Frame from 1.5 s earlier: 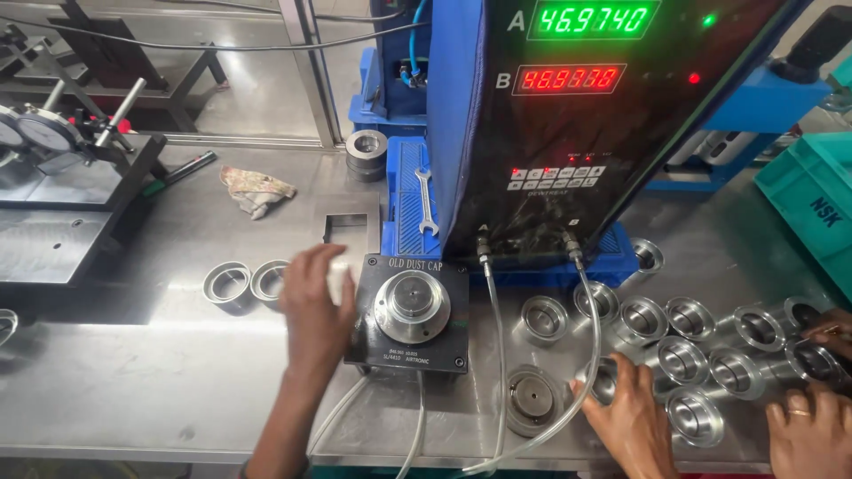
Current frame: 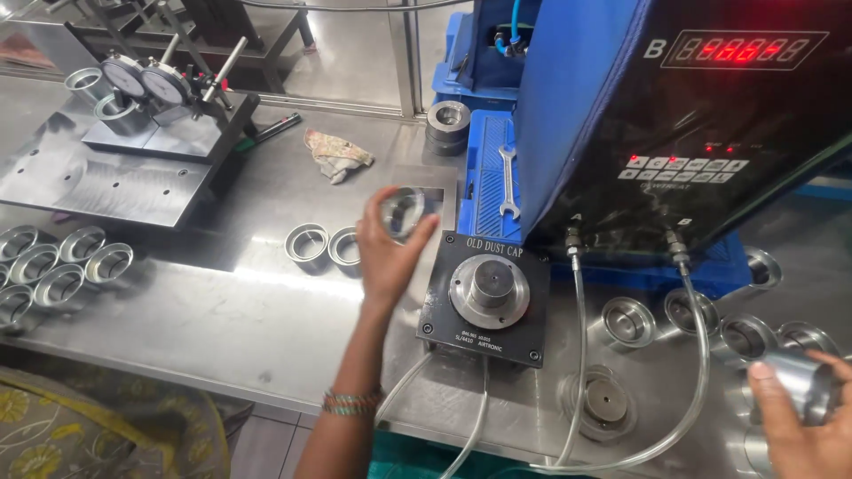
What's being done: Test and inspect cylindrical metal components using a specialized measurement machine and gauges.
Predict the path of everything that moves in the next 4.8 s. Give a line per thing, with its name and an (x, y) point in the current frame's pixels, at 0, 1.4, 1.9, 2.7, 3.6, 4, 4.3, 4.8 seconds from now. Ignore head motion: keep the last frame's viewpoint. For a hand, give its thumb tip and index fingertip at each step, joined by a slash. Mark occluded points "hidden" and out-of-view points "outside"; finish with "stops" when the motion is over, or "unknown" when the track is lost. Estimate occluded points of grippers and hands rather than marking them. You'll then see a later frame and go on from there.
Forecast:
steel cylindrical cup: (307, 245) (295, 237) (249, 238) stops
steel cylindrical cup: (349, 247) (335, 237) (279, 196) stops
steel cylindrical cup: (402, 213) (373, 257) (294, 226) stops
steel cylindrical cup: (799, 386) (489, 277) (489, 277) (498, 280) (489, 266) (398, 241) (415, 251) (420, 207)
steel cylindrical cup: (627, 321) (627, 321) (687, 383) (606, 392) (671, 328) (481, 272) (478, 272) (488, 278)
left hand: (442, 229)/(399, 193) (395, 279)/(373, 274) (446, 265)/(428, 235) (523, 315)/(488, 244) (511, 303)/(484, 232) (419, 258)/(390, 221) (433, 278)/(421, 242) (413, 235)/(424, 217)
right hand: (743, 372)/(790, 366) (693, 358)/(688, 333) (646, 384)/(690, 360) (574, 416)/(589, 354) (646, 337)/(679, 290) (454, 293)/(478, 238) (452, 282)/(485, 235) (478, 322)/(517, 258)

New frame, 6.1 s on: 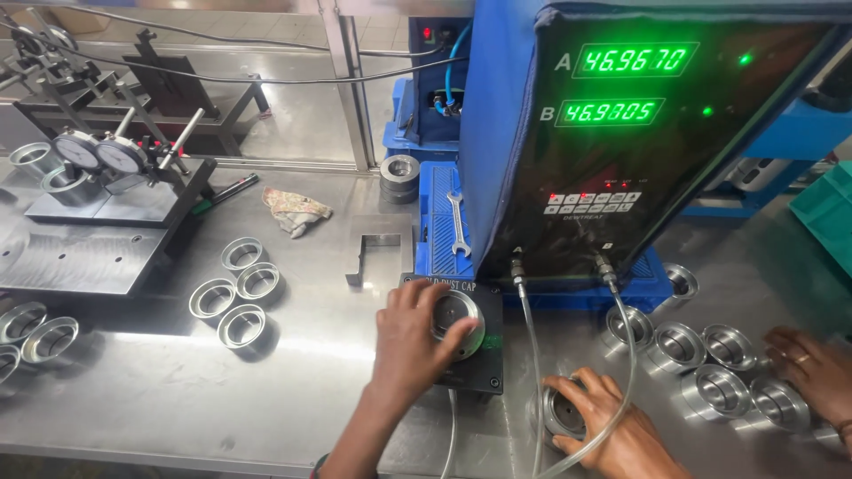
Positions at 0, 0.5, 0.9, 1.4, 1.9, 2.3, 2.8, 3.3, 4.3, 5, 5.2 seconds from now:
steel cylindrical cup: (453, 315) (464, 322) (450, 313) (383, 252) (373, 293) (377, 261) (333, 283) (280, 310) stops
steel cylindrical cup: (566, 410) (569, 406) (606, 403) (491, 330) (442, 314) (445, 318) (445, 318) (445, 318) (455, 317) (366, 272) (377, 301)
steel cylindrical cup: hidden hidden hidden hidden hidden hidden (708, 435) (713, 445) (568, 410) (717, 425) (554, 365)
left hand: (469, 321)/(443, 285) (466, 354)/(477, 283) (474, 345)/(437, 276) (415, 283)/(379, 227) (389, 319)/(378, 288) (371, 286)/(378, 276) (347, 324)/(341, 298) (410, 315)/(403, 297) (466, 354)/(451, 277) (399, 287)/(364, 256) (398, 320)/(376, 285)
right hand: (553, 445)/(543, 375) (549, 436)/(567, 375) (583, 407)/(620, 376) (472, 357)/(493, 293) (424, 338)/(453, 268) (558, 379)/(570, 337) (680, 441)/(730, 425) (663, 441)/(709, 424) (550, 439)/(558, 378) (675, 413)/(715, 402) (523, 382)/(551, 325)

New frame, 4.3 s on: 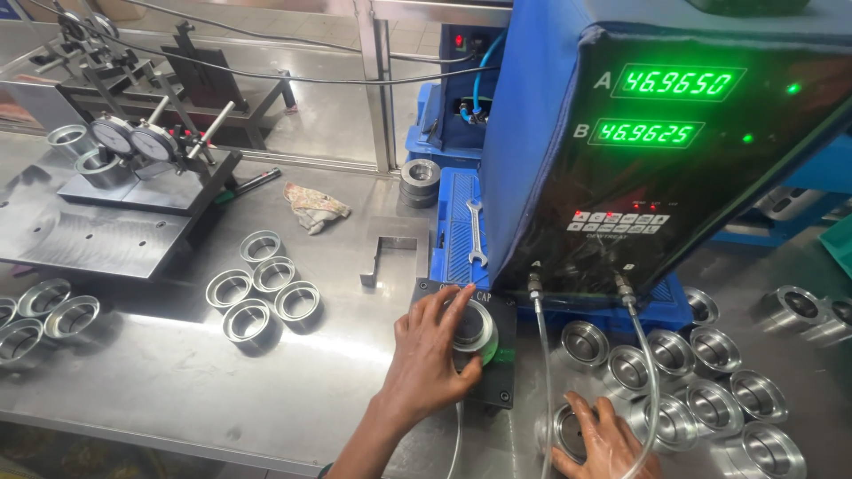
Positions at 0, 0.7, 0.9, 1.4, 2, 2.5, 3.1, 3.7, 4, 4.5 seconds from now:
steel cylindrical cup: (469, 326) (382, 274) (391, 305) (391, 267) (387, 288) (362, 303) (329, 322) stops
steel cylindrical cup: (575, 428) (731, 456) (566, 382) (457, 326) (462, 324) (462, 324) (462, 324) (459, 330) (470, 331) (464, 316)
steel cylindrical cup: (670, 422) (670, 422) (670, 422) (670, 422) (670, 422) (678, 420) (624, 429) (571, 438) (581, 431) (651, 390)
left hand: (478, 364)/(467, 285) (413, 292)/(381, 259) (409, 324)/(389, 288) (390, 295)/(396, 284) (395, 313)/(383, 297) (363, 326)/(368, 293) (350, 335)/(355, 317) (492, 366)/(442, 296) (481, 365)/(465, 295) (481, 356)/(464, 275)
right hand: (556, 456)/(568, 395) (688, 440)/(730, 432) (535, 398)/(566, 341) (426, 350)/(453, 291) (710, 422)/(717, 411) (644, 439)/(719, 410) (606, 437)/(641, 394) (547, 474)/(559, 395) (556, 446)/(585, 394) (617, 396)/(653, 353)

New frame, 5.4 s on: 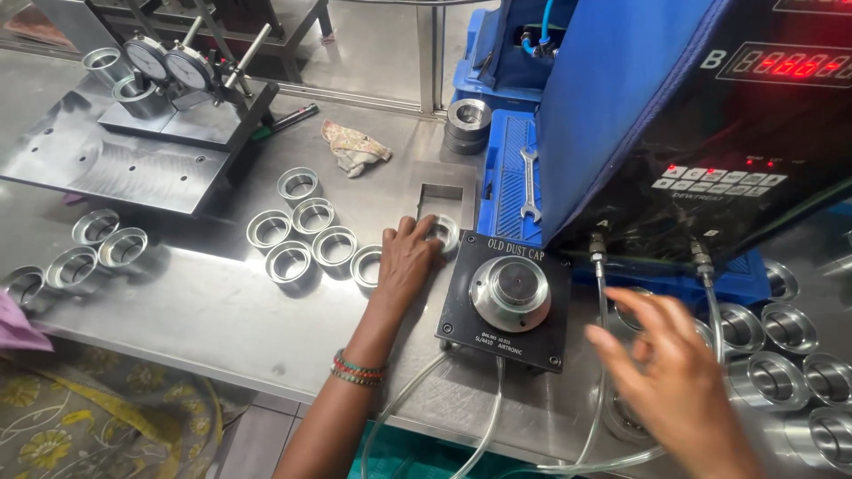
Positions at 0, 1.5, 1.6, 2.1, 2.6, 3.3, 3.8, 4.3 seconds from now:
steel cylindrical cup: (439, 236) hidden hidden (353, 259) stops
steel cylindrical cup: (516, 282) (516, 282) (516, 282) (517, 287) (523, 286) (433, 254) (439, 215) (432, 255)
steel cylindrical cup: hidden (633, 405) (630, 401) (625, 395) (750, 408) (502, 282) (512, 282) (512, 282)
steel cylindrical cup: (689, 339) (689, 339) (689, 339) (689, 339) (689, 339) (689, 339) (689, 339) (705, 391)
left hand: (440, 261)/(440, 245) (388, 268)/(380, 237) (392, 267)/(384, 239) (516, 292)/(499, 264) (540, 323)/(523, 246) (450, 276)/(432, 225) (430, 238)/(440, 228) (447, 276)/(430, 261)
right hand: (585, 335)/(612, 292) (617, 428)/(643, 370) (613, 430)/(650, 361) (599, 397)/(659, 373) (719, 398)/(766, 383) (477, 308)/(504, 251) (754, 348)/(767, 333) (674, 391)/(732, 367)

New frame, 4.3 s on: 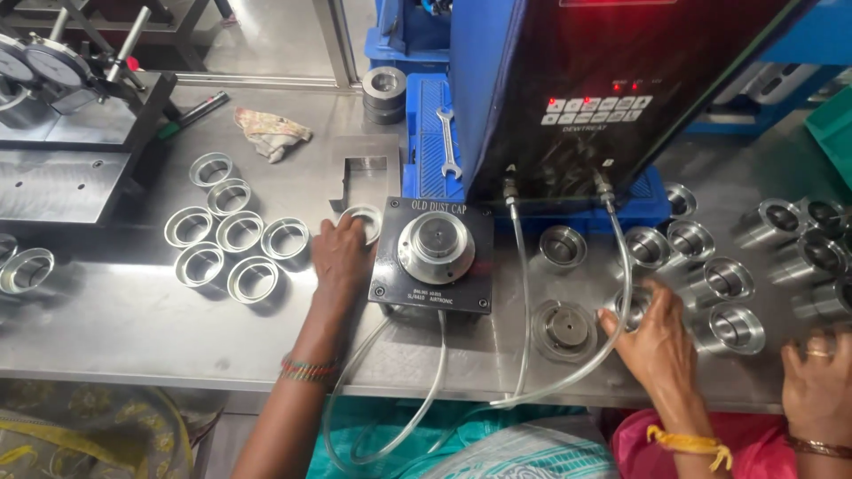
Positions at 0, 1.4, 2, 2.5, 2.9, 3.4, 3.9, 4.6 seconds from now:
steel cylindrical cup: (359, 225) (273, 301) stops
steel cylindrical cup: (438, 238) (445, 235) (347, 192) (370, 201) (366, 185) (345, 222) (322, 263) (322, 263)
steel cylindrical cup: (628, 309) (616, 319) (433, 233) (431, 247) stops
steel cylindrical cup: (562, 246) (562, 246) (562, 246) (562, 246) (562, 246) (596, 288) (690, 281) (566, 255)
steel cylindrical cup: hidden hidden hidden (206, 414) (206, 414) (206, 414) (206, 414) (292, 328)
left hand: (381, 244)/(362, 233) (465, 270)/(435, 197) (373, 215)/(333, 170) (359, 222)/(366, 213) (364, 208)/(370, 205) (333, 259)/(320, 229) (179, 307)/(229, 283) (222, 333)/(276, 310)
right hand: (601, 314)/(648, 283) (590, 318)/(635, 290) (412, 258)/(427, 201) (544, 241)/(570, 202) (586, 296)/(575, 269) (570, 305)/(609, 265) (662, 270)/(694, 260) (542, 267)/(574, 225)

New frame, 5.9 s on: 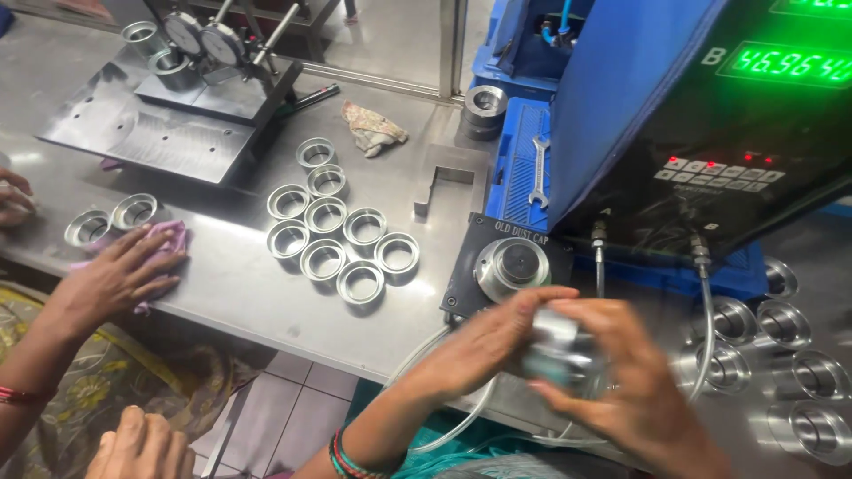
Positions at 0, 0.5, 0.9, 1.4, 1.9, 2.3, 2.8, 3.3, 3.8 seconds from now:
steel cylindrical cup: (365, 228) (365, 228) (365, 228) (365, 228) (365, 228) (365, 228) (365, 228) (326, 213) (325, 202)
steel cylindrical cup: (361, 283) (361, 283) (361, 283) (361, 283) (361, 283) (361, 283) (361, 283) (302, 266) (304, 270)
steel cylindrical cup: (518, 263) (540, 256) (539, 259) (540, 254) (532, 241) (413, 272) (414, 294) (345, 245) (339, 237)
steel cylindrical cup: (719, 369) (719, 369) (719, 369) (719, 369) (719, 369) (719, 369) (719, 369) (719, 369) (729, 344)
steel cylindrical cup: (559, 349) (671, 395) (643, 377) (634, 374) (765, 350) (522, 250) (529, 254) (529, 254) (540, 253)
left hand: (527, 289)/(560, 281) (558, 278)/(541, 212) (557, 290)/(535, 212) (555, 295)/(546, 214) (546, 279)/(540, 191) (435, 296)/(417, 238) (436, 312)/(419, 262) (367, 264)/(362, 222) (559, 287)/(533, 216)
right hand: (540, 392)/(564, 307) (651, 421)/(674, 362) (613, 390)/(672, 350) (610, 388)/(650, 342) (732, 354)/(763, 320) (498, 273)/(521, 214) (581, 284)/(620, 226) (741, 372)/(774, 351) (684, 342)/(758, 330)

